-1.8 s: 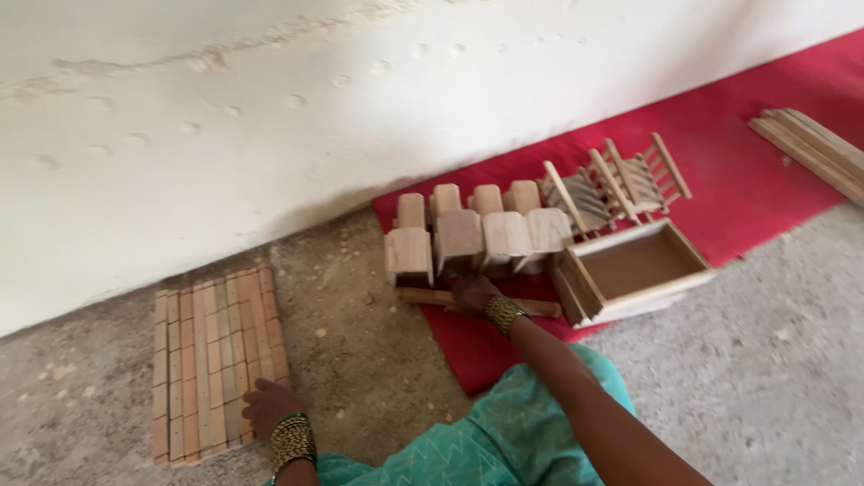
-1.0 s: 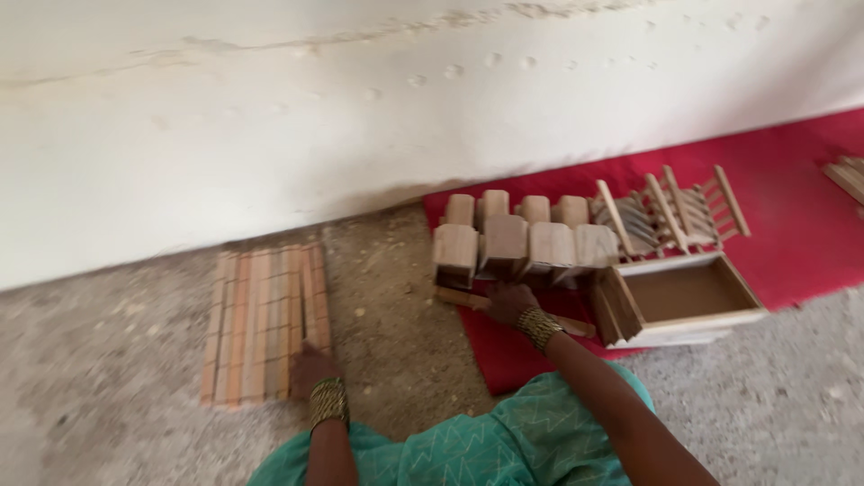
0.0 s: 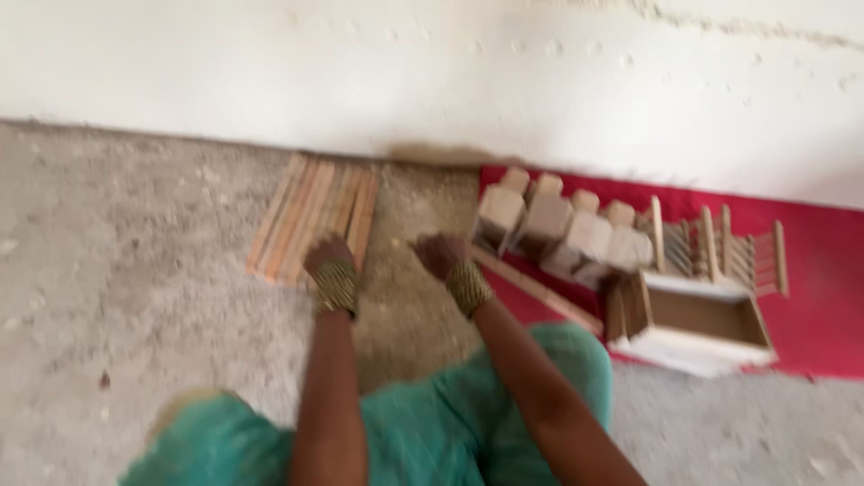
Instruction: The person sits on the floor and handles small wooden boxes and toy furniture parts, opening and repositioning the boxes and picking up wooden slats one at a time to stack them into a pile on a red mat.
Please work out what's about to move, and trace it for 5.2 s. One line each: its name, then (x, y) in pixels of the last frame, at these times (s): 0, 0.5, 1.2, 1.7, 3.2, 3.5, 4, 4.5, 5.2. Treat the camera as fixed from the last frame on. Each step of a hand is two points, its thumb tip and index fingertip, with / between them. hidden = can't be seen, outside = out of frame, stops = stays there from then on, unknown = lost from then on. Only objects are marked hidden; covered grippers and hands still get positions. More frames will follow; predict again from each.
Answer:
grooved wooden slat: (362, 227) (331, 171) (251, 214) (261, 211) (313, 268) (315, 282) (402, 265) (480, 296) (469, 295)
grooved wooden slat: (346, 225) (346, 225) (346, 225) (346, 225) (346, 225) (346, 225) (346, 225) (323, 241) (316, 242)
left hand: (340, 234)/(330, 236) (357, 228)/(341, 227) (325, 258)/(307, 253) (323, 246)/(306, 239) (307, 230)/(316, 210) (309, 229)/(311, 220) (308, 212)/(305, 214) (310, 275)/(289, 257) (310, 284)/(291, 267)
right hand: (400, 242)/(424, 251) (375, 210)/(385, 218) (417, 302)/(428, 317) (418, 318)/(430, 329) (339, 279)/(357, 274) (336, 294)/(350, 289) (421, 292)/(443, 291) (488, 309)/(506, 292) (484, 300)/(486, 297)

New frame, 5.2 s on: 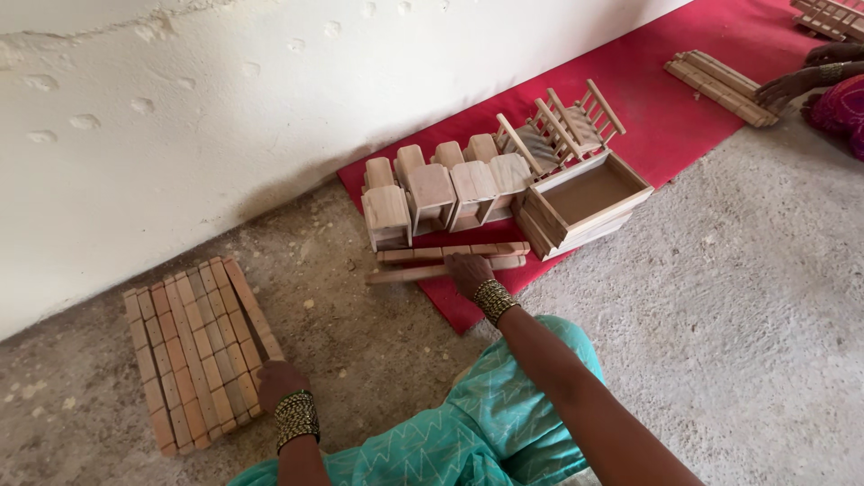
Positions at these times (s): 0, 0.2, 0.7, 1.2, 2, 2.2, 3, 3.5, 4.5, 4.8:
grooved wooden slat: (445, 271) (454, 270) (461, 260) stops
grooved wooden slat: (258, 327) (266, 329) (279, 301) (327, 325) (320, 321) (328, 322) (471, 278) (470, 264) (468, 256) (468, 256)
grooved wooden slat: (239, 337) (239, 337) (239, 337) (239, 337) (239, 337) (239, 337) (239, 337) (239, 337) (263, 301) (295, 308)
left hand: (293, 369)/(261, 369) (301, 365)/(277, 374) (272, 310)/(259, 306) (288, 319)/(268, 281) (307, 306)/(287, 281) (310, 307)/(284, 280) (352, 329)/(324, 313) (306, 346)/(269, 352) (287, 325)/(257, 329) (262, 310)/(249, 305)
right hand: (453, 266)/(452, 261) (455, 259)/(455, 257) (424, 257)/(435, 264) (287, 309)/(282, 306) (322, 324)/(327, 302) (359, 325)/(358, 309) (445, 262)/(443, 272) (448, 247)/(443, 268) (427, 259)/(423, 272) (420, 270)/(412, 271)

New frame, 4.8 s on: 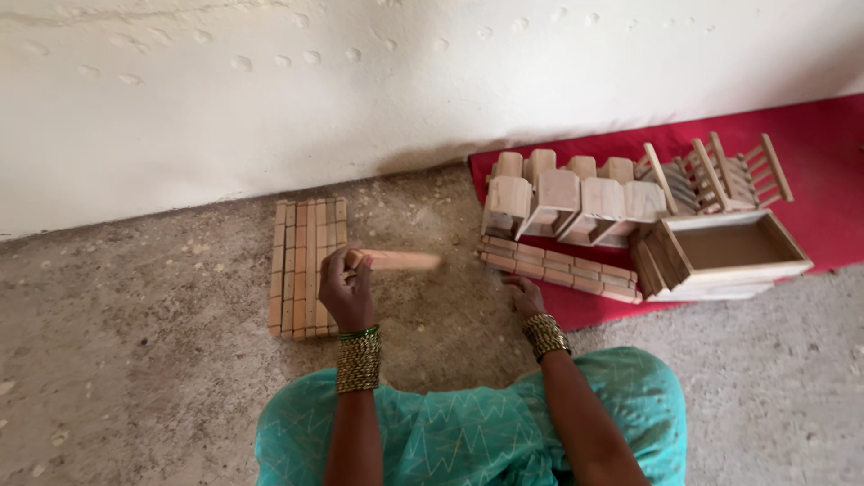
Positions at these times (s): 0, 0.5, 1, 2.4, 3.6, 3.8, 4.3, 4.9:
grooved wooden slat: (394, 261) (431, 285) (421, 282) (553, 298) (556, 279) (553, 288) stops
grooved wooden slat: (342, 243) (342, 243) (342, 243) (342, 243) (342, 243) (340, 259) (348, 245) (426, 303)
left hand: (366, 253)/(358, 245) (427, 278)/(420, 259) (403, 264)/(399, 243) (401, 285)/(396, 266) (353, 303)/(328, 310) (354, 304)/(336, 313) (326, 251)/(319, 258) (397, 287)/(387, 272)
right hand: (506, 273)/(498, 273) (456, 273)/(436, 271) (442, 297)/(447, 274) (549, 274)/(540, 290) (547, 274)/(535, 278) (542, 275)/(532, 277) (523, 277)/(513, 272) (412, 276)/(397, 262)

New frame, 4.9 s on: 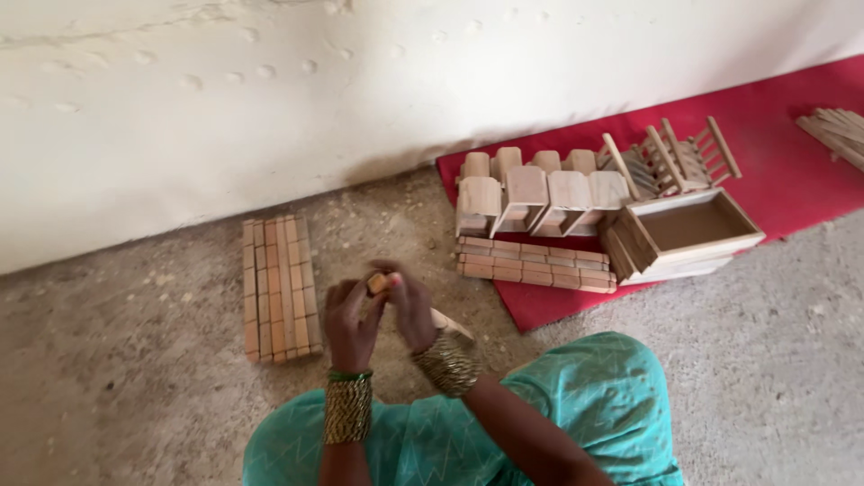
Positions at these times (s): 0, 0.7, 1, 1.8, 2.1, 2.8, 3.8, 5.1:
grooved wooden slat: (416, 305) (421, 287) (553, 303) (525, 304) (528, 296) (532, 287) stops
grooved wooden slat: (306, 285) (306, 285) (306, 285) (306, 285) (306, 285) (306, 285) (315, 278) (419, 311)
left hand: (381, 293)/(369, 279) (383, 297)/(375, 269) (387, 299)/(381, 273) (395, 313)/(391, 288) (395, 316)/(394, 291) (339, 317)/(299, 319) (319, 313)/(303, 326) (387, 290)/(381, 267)
right hand: (395, 281)/(378, 268) (429, 320)/(452, 322) (508, 284)/(498, 306) (500, 284)/(488, 300) (507, 278)/(498, 288) (508, 275)/(504, 284) (502, 281)/(491, 286) (398, 273)/(378, 278)

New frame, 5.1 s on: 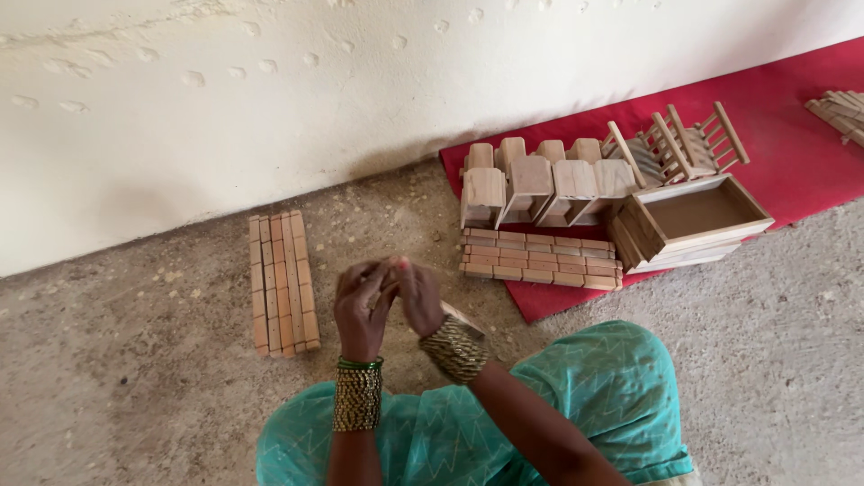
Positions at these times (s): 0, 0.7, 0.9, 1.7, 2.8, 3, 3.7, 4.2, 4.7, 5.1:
grooved wooden slat: (429, 301) (379, 306) (396, 303) (516, 290) (544, 281) (546, 278) (542, 284) stops
grooved wooden slat: (305, 279) (305, 279) (305, 279) (305, 279) (305, 279) (305, 279) (313, 259) (429, 295) (420, 296) (383, 295)
left hand: (395, 282)/(388, 260) (299, 273)/(290, 265) (304, 278)/(301, 275) (435, 295)/(425, 290) (326, 306)/(306, 313) (329, 312)/(304, 318) (312, 281)/(295, 290) (388, 274)/(375, 261) (385, 284)/(374, 258) (307, 275)/(304, 269)
right hand: (405, 265)/(385, 271) (436, 323)/(451, 315) (486, 283)/(483, 285) (477, 282)/(488, 272) (527, 267)/(531, 267) (527, 271)/(531, 265) (508, 272)/(507, 272) (475, 268)/(459, 270) (394, 294)/(397, 278) (448, 306)/(452, 295)

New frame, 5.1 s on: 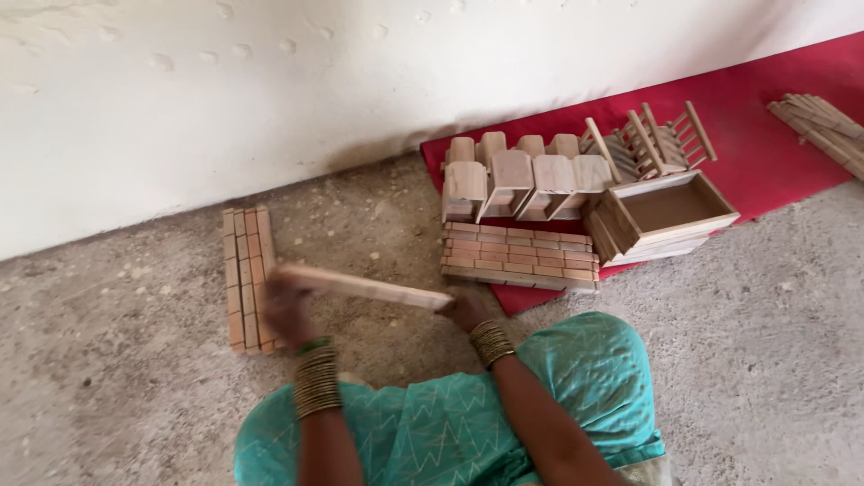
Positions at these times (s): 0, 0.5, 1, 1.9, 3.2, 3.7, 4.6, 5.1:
grooved wooden slat: (365, 288) (417, 241) (479, 210) (524, 294) (527, 282) stops
grooved wooden slat: (269, 259) (269, 259) (269, 259) (269, 259) (269, 259) (284, 265) (372, 268) (376, 260)
left hand: (286, 268)/(282, 262) (316, 272)/(329, 269) (416, 283)/(417, 278) (420, 297)/(409, 284) (301, 309)/(271, 326) (307, 306)/(273, 319) (330, 249)/(326, 245) (366, 258)/(330, 220)
right hand: (429, 299)/(433, 288) (478, 241)/(467, 252) (467, 215)/(475, 212) (503, 284)/(511, 286) (499, 277)/(508, 273) (496, 281)/(508, 274) (467, 264)/(453, 264) (371, 239)/(348, 226)

